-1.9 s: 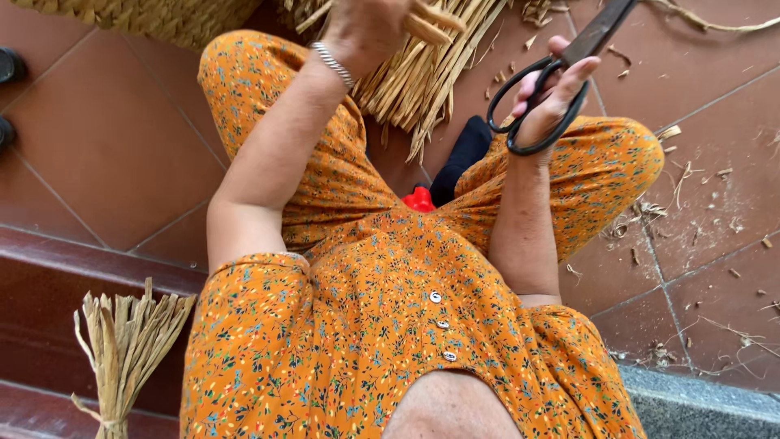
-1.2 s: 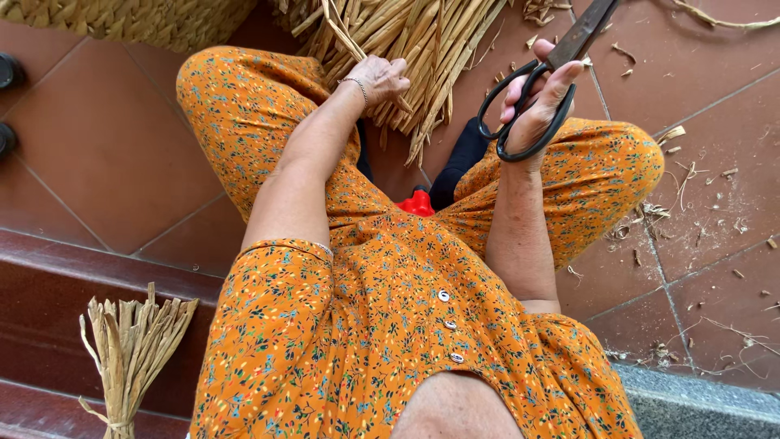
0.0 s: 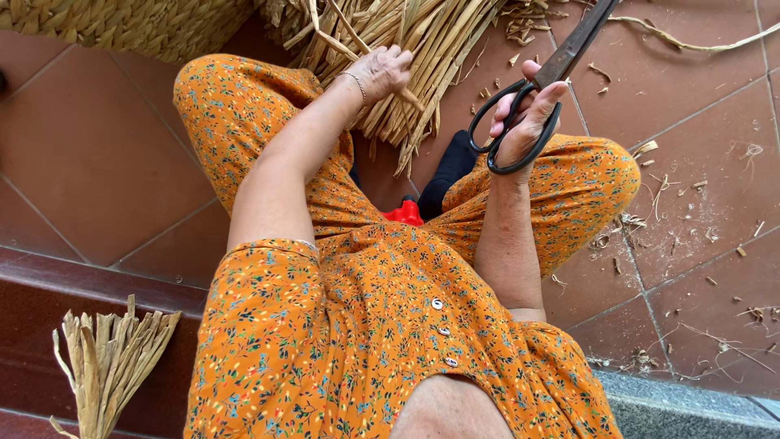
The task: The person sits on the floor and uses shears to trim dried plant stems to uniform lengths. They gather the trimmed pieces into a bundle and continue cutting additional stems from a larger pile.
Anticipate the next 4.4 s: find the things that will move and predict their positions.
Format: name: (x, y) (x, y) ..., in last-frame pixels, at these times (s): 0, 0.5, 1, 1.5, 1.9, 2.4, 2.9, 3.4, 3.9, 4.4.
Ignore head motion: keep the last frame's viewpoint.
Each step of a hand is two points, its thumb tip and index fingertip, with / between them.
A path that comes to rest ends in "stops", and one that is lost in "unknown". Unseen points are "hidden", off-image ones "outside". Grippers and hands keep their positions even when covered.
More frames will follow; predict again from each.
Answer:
black metal shears: (545, 77) (547, 79) (537, 78) (542, 80) (534, 67) (479, 48) (481, 52) (480, 63) (479, 59) (537, 52)
handful of dried stems: (372, 67) (363, 74) (371, 71) (375, 67) outside outside (397, 21) (396, 30) (395, 29) (413, 57)
left hand: (404, 106)/(386, 80) (380, 84)/(390, 82) (389, 86)/(387, 79) (399, 73)/(396, 78) outside outside (430, 39)/(428, 25) (428, 38)/(429, 35) (422, 44)/(423, 35) (435, 74)/(438, 70)
right hand: (565, 90)/(523, 67) (571, 92)/(530, 66) (558, 88)/(519, 67) (563, 93)/(523, 69) (542, 81)/(511, 58) (487, 92)/(466, 42) (495, 87)/(463, 44) (489, 87)/(453, 74) (494, 87)/(454, 64) (478, 66)/(515, 33)

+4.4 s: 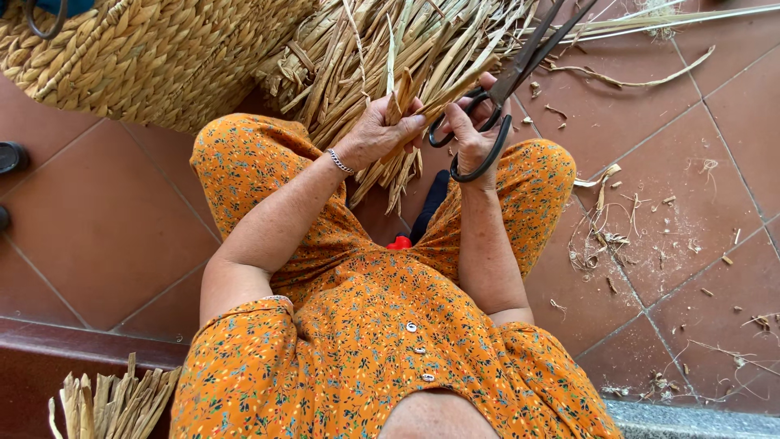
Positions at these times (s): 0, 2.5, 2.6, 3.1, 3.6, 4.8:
black metal shears: (501, 91) (562, 123) (565, 123) (556, 116) (528, 100) (482, 94)
handful of dried stems: (400, 107) hidden (398, 140) (408, 132) (409, 85) (406, 71)
right hand: (453, 108)/(480, 79) (549, 117)/(554, 106) (549, 118)/(554, 109) (535, 114)/(547, 100) (479, 116)/(518, 77) (484, 112)/(473, 85)

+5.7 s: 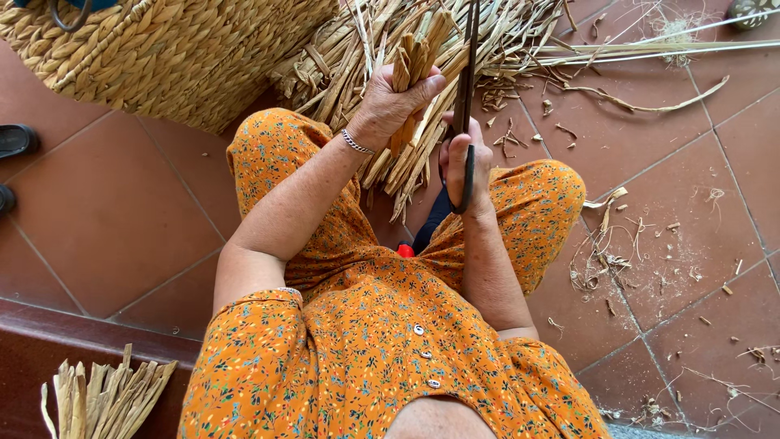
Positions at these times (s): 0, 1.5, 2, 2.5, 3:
black metal shears: (462, 110) (448, 117) (479, 110) (450, 113) (448, 113)
handful of dried stems: (409, 79) (403, 78) (404, 81) (394, 86) (401, 89)
left hand: (439, 82)/(442, 81) (433, 75)/(438, 70) (423, 69)/(436, 71) (421, 67)/(426, 62) (428, 77)/(428, 78)
right hand: (466, 134)/(448, 117) (453, 141)/(437, 127) (485, 131)/(459, 115) (460, 143)/(444, 108) (460, 141)/(440, 111)

